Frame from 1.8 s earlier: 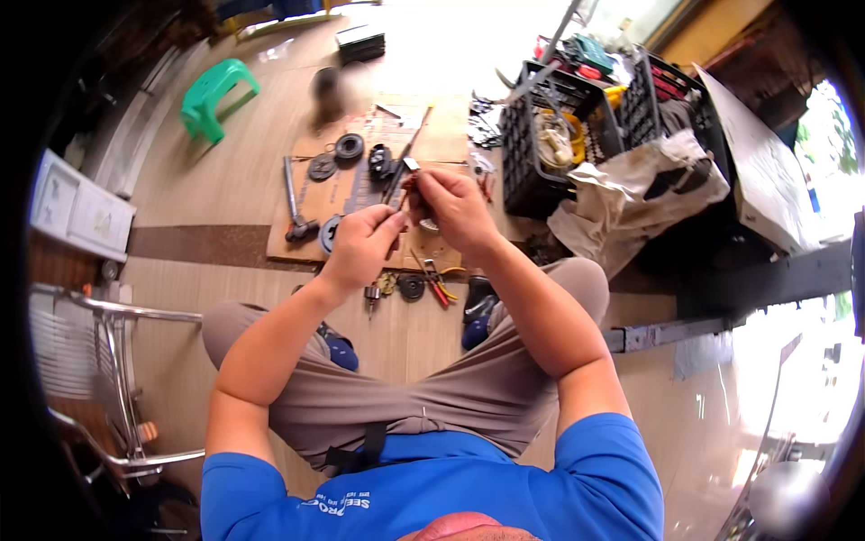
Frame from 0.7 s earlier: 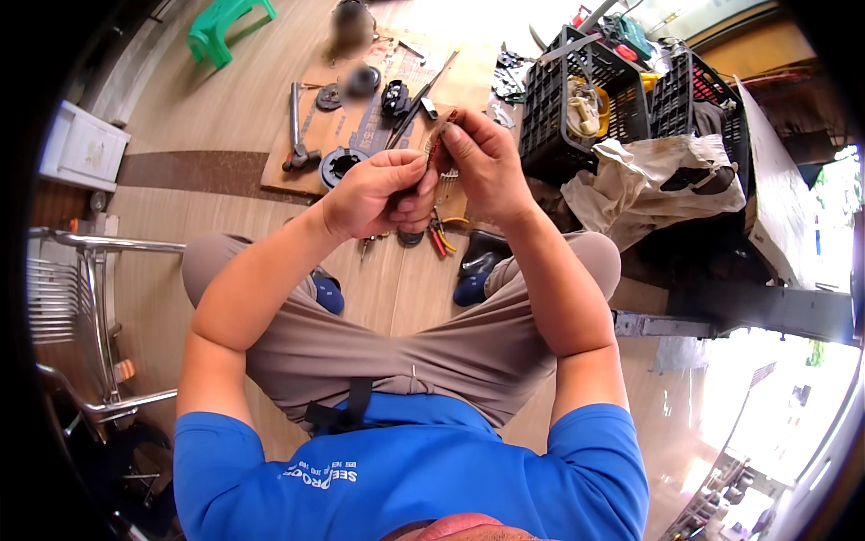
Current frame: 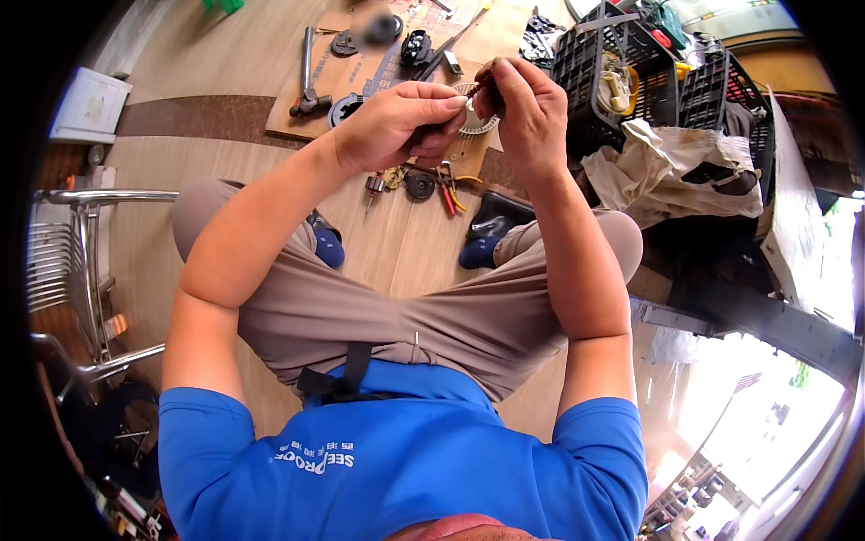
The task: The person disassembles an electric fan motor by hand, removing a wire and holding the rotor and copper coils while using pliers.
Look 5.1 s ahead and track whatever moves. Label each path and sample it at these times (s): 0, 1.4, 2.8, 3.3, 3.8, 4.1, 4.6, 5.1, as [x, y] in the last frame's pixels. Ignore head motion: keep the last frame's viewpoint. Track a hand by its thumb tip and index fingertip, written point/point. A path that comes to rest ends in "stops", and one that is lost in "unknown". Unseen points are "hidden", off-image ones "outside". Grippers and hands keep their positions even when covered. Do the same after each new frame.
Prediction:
copper wire bundle: [473, 92] [541, 137] hidden hidden hidden hidden hidden hidden
left hand: [460, 95]/[445, 127] outside [328, 82]/[331, 66] [387, 69]/[380, 56] [414, 58]/[404, 50] [374, 55]/[367, 47] [264, 139]/[257, 139] [302, 90]/[294, 87]
right hand: [498, 64]/[479, 81] [546, 133]/[542, 133] [531, 137]/[532, 135] [491, 158]/[492, 160] [463, 159]/[475, 153] [505, 125]/[512, 115] [475, 99]/[488, 94] [506, 154]/[513, 148]

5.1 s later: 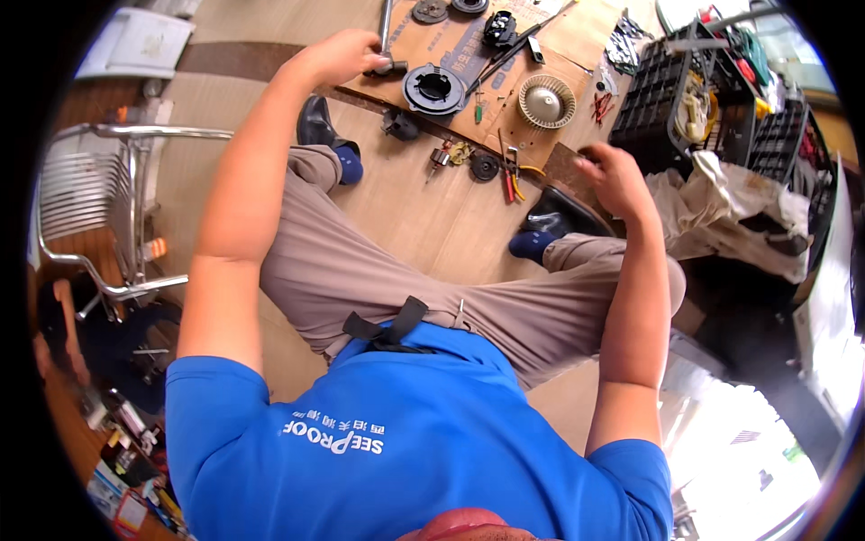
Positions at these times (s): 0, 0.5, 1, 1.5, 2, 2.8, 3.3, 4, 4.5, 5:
motor rotor with copper coils: [439, 158] [439, 158] [439, 158] [439, 158] [435, 162] [456, 101] [504, 101] [505, 101] [497, 104] [487, 91]
left hand: [385, 56]/[376, 50] [373, 69]/[366, 61] [422, 71]/[417, 59] [430, 69]/[417, 61] [402, 39]/[384, 44] [431, 70]/[424, 62] [468, 99]/[483, 94] [482, 113]/[491, 103] [474, 110]/[483, 98] [462, 84]/[478, 93]
right hand: [577, 163]/[585, 158] [552, 169]/[556, 162] [570, 169]/[578, 166] [532, 190]/[545, 189] [442, 157]/[469, 162] [500, 118]/[473, 106] [509, 126]/[495, 92] [489, 132]/[490, 100] [489, 125]/[490, 102] [494, 122]/[488, 101]

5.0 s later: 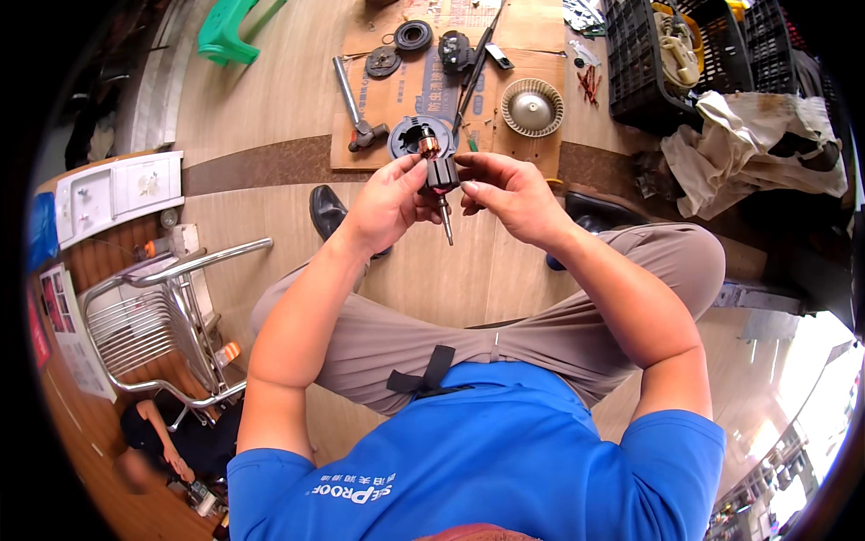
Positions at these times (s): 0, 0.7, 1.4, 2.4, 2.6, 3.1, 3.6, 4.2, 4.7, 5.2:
motor rotor with copper coils: [438, 173] [435, 192] [434, 196] [431, 201] [428, 200] [432, 197] [430, 191] [431, 195] [425, 200] [426, 200]
left hand: [418, 165]/[441, 160] [416, 156]/[446, 190] [418, 158]/[439, 205] [421, 159]/[439, 207] [418, 157]/[438, 206] [411, 156]/[439, 201] [402, 154]/[439, 195] [413, 155]/[442, 197] [432, 170]/[449, 193] [441, 191]/[446, 182]
right hand: [466, 188]/[455, 164] [462, 185]/[447, 182] [454, 199]/[447, 202] [455, 208]/[448, 198] [454, 209]/[446, 197] [462, 190]/[448, 198] [464, 192]/[448, 189] [458, 199]/[446, 184] [458, 201]/[454, 189] [460, 209]/[454, 180]

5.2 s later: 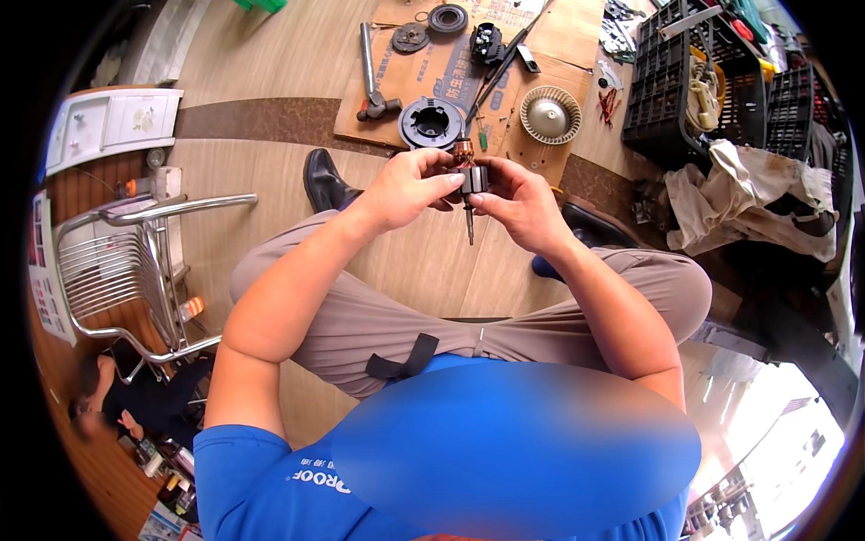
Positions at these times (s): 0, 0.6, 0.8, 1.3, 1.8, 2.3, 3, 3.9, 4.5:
motor rotor with copper coils: [469, 180] [472, 179] [471, 180] [474, 183] [455, 167] [444, 156] [424, 154] [436, 137] [453, 149]
yellow-handled cutting pliers: [562, 195] [562, 195] [562, 195] [562, 195] [562, 195] [562, 195] [519, 176] [515, 182] [537, 147]
left hand: [458, 176]/[461, 168] [457, 182]/[467, 158] [456, 182]/[468, 156] [463, 177]/[481, 162] [435, 150]/[474, 156] [424, 136]/[465, 143] [402, 134]/[442, 138] [416, 114]/[456, 125] [432, 119]/[476, 131]

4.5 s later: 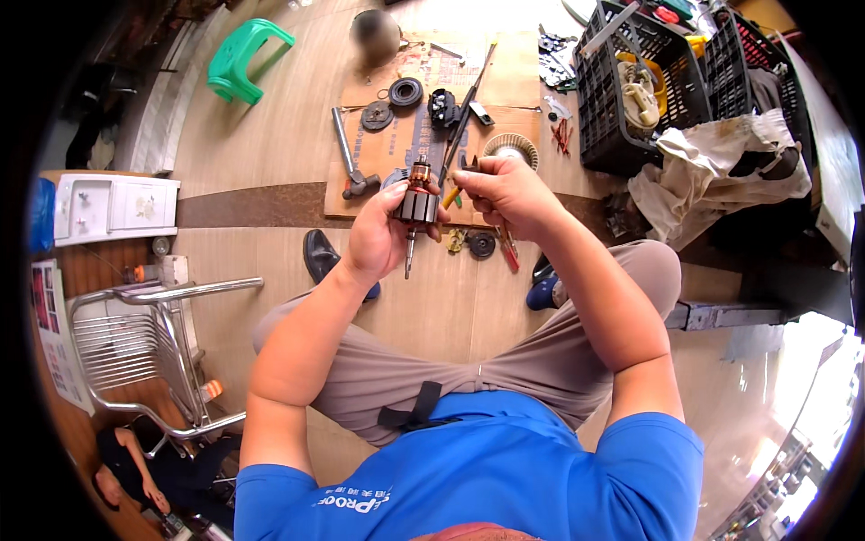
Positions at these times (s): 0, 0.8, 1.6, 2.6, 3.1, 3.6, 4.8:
motor rotor with copper coils: [418, 206] [406, 182] [412, 202] [426, 216] [425, 217] [428, 220] [432, 221]
yellow-handled cutting pliers: [462, 184] [467, 191] [461, 211] [462, 222] [462, 228] [452, 211] [451, 209]
left hand: [396, 185]/[434, 187] [378, 170]/[413, 164] [394, 183]/[425, 189] [413, 194]/[439, 203] [414, 195]/[439, 206] [416, 197]/[442, 207] [417, 197]/[446, 210]
right hand: [457, 174]/[461, 185] [466, 178]/[442, 172] [443, 211]/[456, 234] [447, 199]/[457, 238] [447, 208]/[457, 241] [450, 219]/[473, 237] [451, 219]/[476, 230]

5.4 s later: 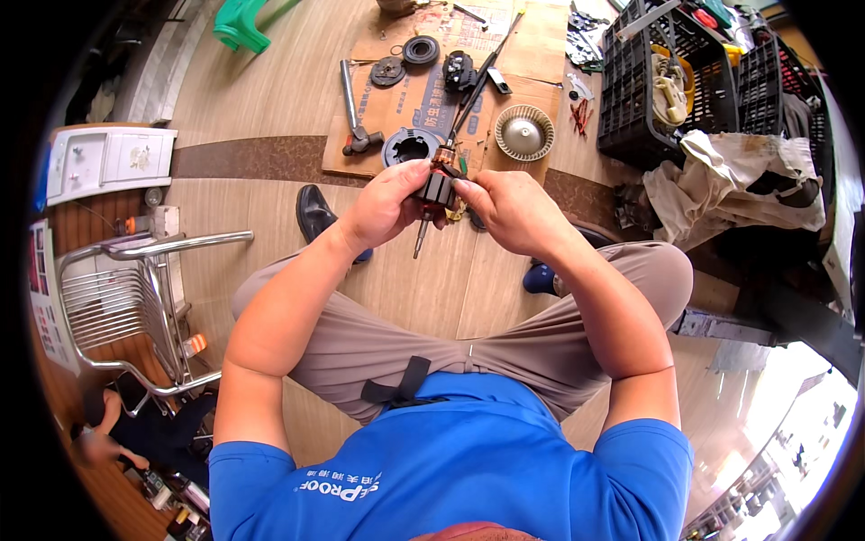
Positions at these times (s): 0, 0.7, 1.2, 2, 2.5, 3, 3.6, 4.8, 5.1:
motor rotor with copper coils: [435, 188] [431, 184] [417, 169] [400, 158] [421, 157] [423, 162] [435, 169] [427, 162] [429, 164]
yellow-handled cutting pliers: [458, 176] [456, 175] [482, 157] [505, 204] [512, 234] stops
left hand: [420, 158]/[453, 177] [420, 156]/[446, 169] [405, 150]/[428, 152] [400, 160]/[410, 142] [420, 162]/[434, 140] [428, 182]/[432, 144] [446, 186]/[445, 146] [454, 186]/[428, 147] [451, 189]/[438, 150]
right hand: [460, 186]/[481, 202] [453, 185]/[473, 193] [481, 165]/[500, 172] [510, 213]/[512, 205] [487, 122]/[489, 122] [458, 153]/[455, 159] [451, 159]/[450, 155] [439, 165]/[441, 166] [444, 161]/[448, 158]

